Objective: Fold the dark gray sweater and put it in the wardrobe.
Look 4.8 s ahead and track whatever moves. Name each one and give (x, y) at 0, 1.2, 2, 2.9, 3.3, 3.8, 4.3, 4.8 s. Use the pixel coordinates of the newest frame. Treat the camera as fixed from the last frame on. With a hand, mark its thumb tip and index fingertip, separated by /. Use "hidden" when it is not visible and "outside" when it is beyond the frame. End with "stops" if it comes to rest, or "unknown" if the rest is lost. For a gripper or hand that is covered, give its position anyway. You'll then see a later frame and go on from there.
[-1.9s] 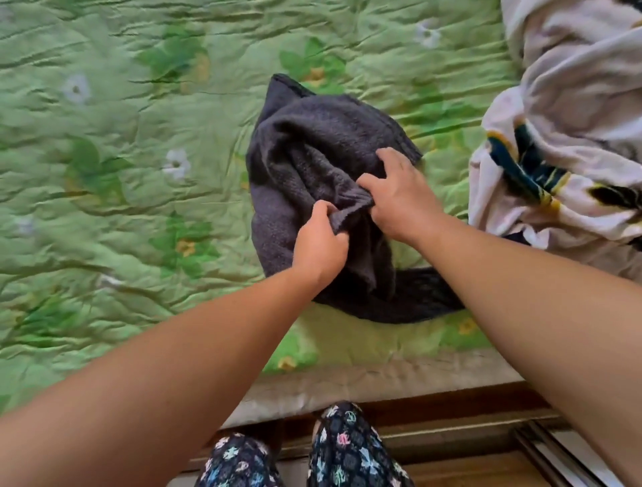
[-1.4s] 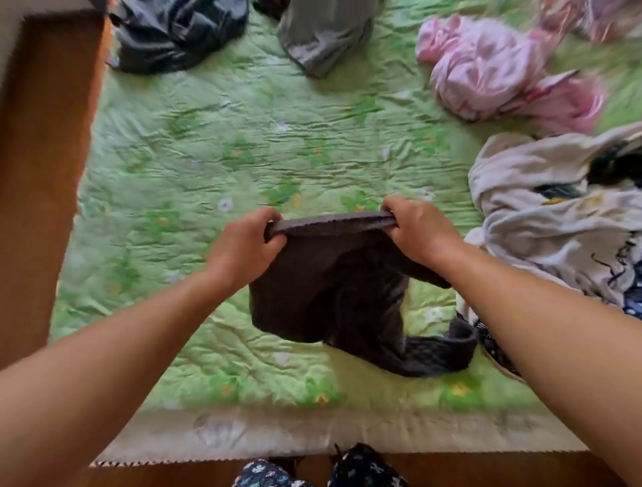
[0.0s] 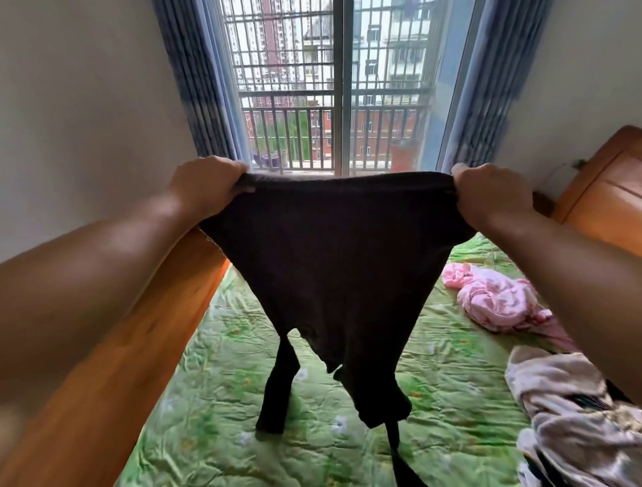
dark gray knit sweater: (336, 266) (346, 450) (347, 482) outside (348, 470) (345, 438) stops
left hand: (257, 183)/(236, 186) outside (310, 414)/(314, 391) (300, 474)/(290, 456) (296, 383)/(295, 377) (314, 391)/(311, 374) outside/(279, 482) outside
right hand: (475, 188)/(468, 181) outside (363, 407)/(364, 393) (375, 460)/(389, 446) (390, 375)/(393, 370) (359, 393)/(362, 376) outside/(409, 469) outside

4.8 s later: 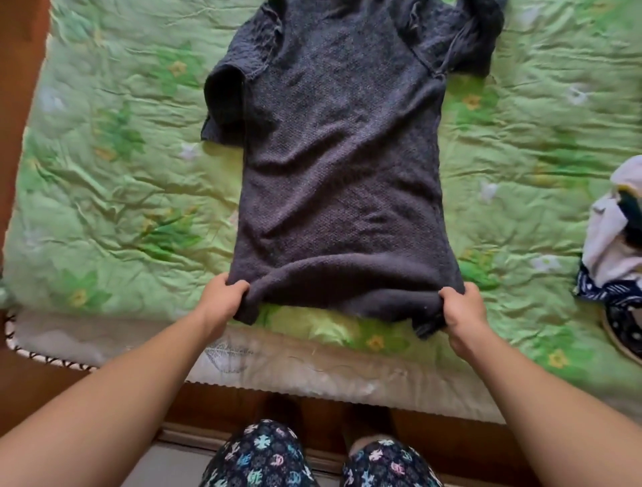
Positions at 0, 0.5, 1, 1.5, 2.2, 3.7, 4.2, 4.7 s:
dark gray knit sweater: (343, 151) (344, 179) (351, 169) (338, 141) (343, 153) (351, 175) (352, 164) (352, 168)
left hand: (246, 288)/(250, 286) (246, 237)/(233, 228) (234, 118)/(222, 114) outside (168, 44)/(150, 25) (261, 110)/(251, 97) (228, 88)/(228, 91) (278, 117)/(260, 84)
right hand: (435, 290)/(438, 288) (420, 258)/(435, 233) (301, 131)/(306, 113) (260, 51)/(264, 34) (270, 73)/(273, 80) (311, 96)/(315, 85) (279, 30)/(260, 14) (282, 67)/(285, 38)

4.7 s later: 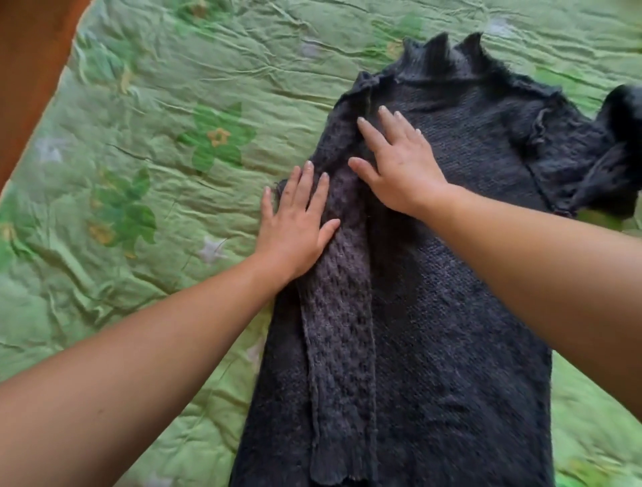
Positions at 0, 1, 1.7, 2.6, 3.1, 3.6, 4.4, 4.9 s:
dark gray knit sweater: (416, 291) (413, 293) (414, 292) (434, 291) (466, 350) (414, 317) (404, 300) (402, 289)
left hand: (335, 221)/(320, 174) (566, 242)/(592, 212) (545, 241)/(562, 228) outside (598, 392)/(586, 413) (468, 479)/(469, 467) (505, 153)/(482, 127) (520, 113)/(526, 82)
right hand: (353, 161)/(363, 122) outside outside outside (617, 414)/(628, 373) (500, 446)/(501, 446) (561, 211)/(502, 221) (563, 206)/(549, 224)

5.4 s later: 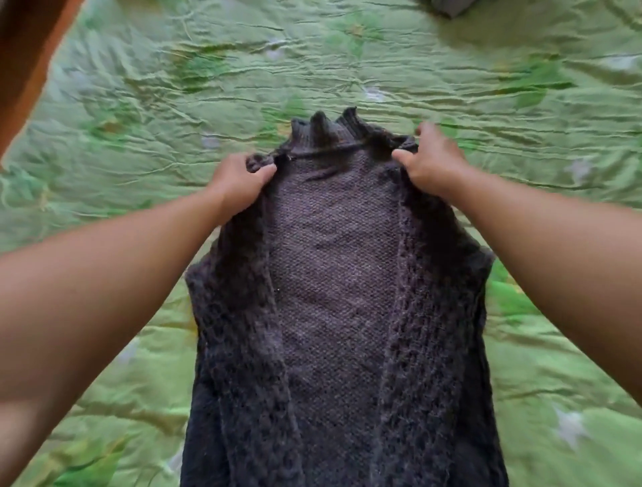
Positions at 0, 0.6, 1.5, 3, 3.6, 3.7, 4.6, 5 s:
dark gray knit sweater: (336, 351) (337, 362) (337, 362) (336, 274) (338, 391) (340, 401) (334, 446) (334, 452)
left hand: (273, 166)/(267, 168) (287, 288)/(261, 245) outside (280, 411)/(281, 329) outside outside outside outside
right hand: (394, 152)/(419, 133) (372, 298)/(404, 252) outside (403, 404)/(390, 339) outside outside outside outside

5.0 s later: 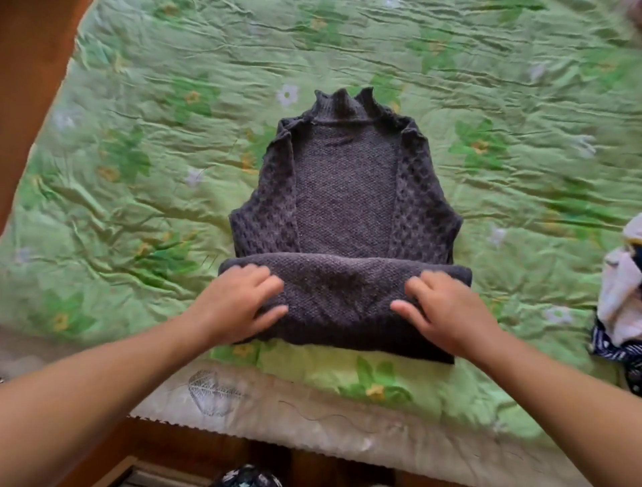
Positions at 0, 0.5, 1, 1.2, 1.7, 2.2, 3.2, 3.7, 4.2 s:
dark gray knit sweater: (344, 236) (344, 233) (343, 232) (343, 232) (343, 230) (346, 222) (347, 194) (346, 188) (346, 170)
left hand: (283, 311)/(275, 290) (293, 321)/(299, 297) (302, 276)/(311, 261) (286, 256)/(300, 237) (308, 270)/(301, 254) (289, 227)/(304, 194) (310, 176)/(308, 133) (261, 188)/(269, 182) (307, 199)/(304, 160)
right hand: (392, 307)/(411, 296) (391, 333)/(392, 314) (385, 284)/(387, 270) (406, 264)/(395, 242) (384, 277)/(396, 263) (404, 239)/(392, 212) (380, 168)/(392, 136) (426, 206)/(420, 198) (377, 214)/(387, 191)

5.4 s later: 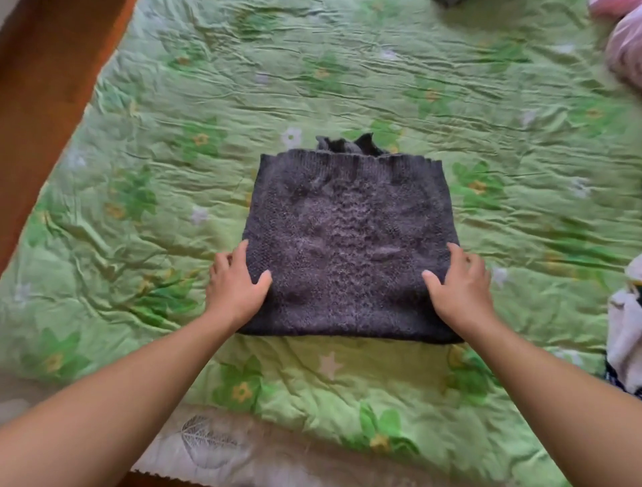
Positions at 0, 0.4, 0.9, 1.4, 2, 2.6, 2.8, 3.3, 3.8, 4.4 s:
dark gray knit sweater: (350, 246) (349, 246) (349, 246) (349, 246) (340, 243) (377, 235) (393, 231) (414, 241) (384, 254) (328, 260)
left hand: (268, 271)/(243, 242) (322, 222)/(314, 185) (318, 219)/(305, 184) (304, 220)/(293, 187) (260, 287)/(227, 271) (338, 290)/(322, 272) (444, 285)/(425, 261) (396, 291)/(356, 257) (338, 293)/(323, 275) (258, 265)/(238, 253)
right hand: (425, 271)/(452, 247) (354, 222)/(366, 187) (343, 202)/(352, 168) (328, 197)/(334, 161) (271, 208)/(240, 206) (346, 197)/(320, 193) (427, 195)/(407, 187) (417, 190)/(439, 173) (414, 208)/(422, 197) (383, 221)/(401, 217)

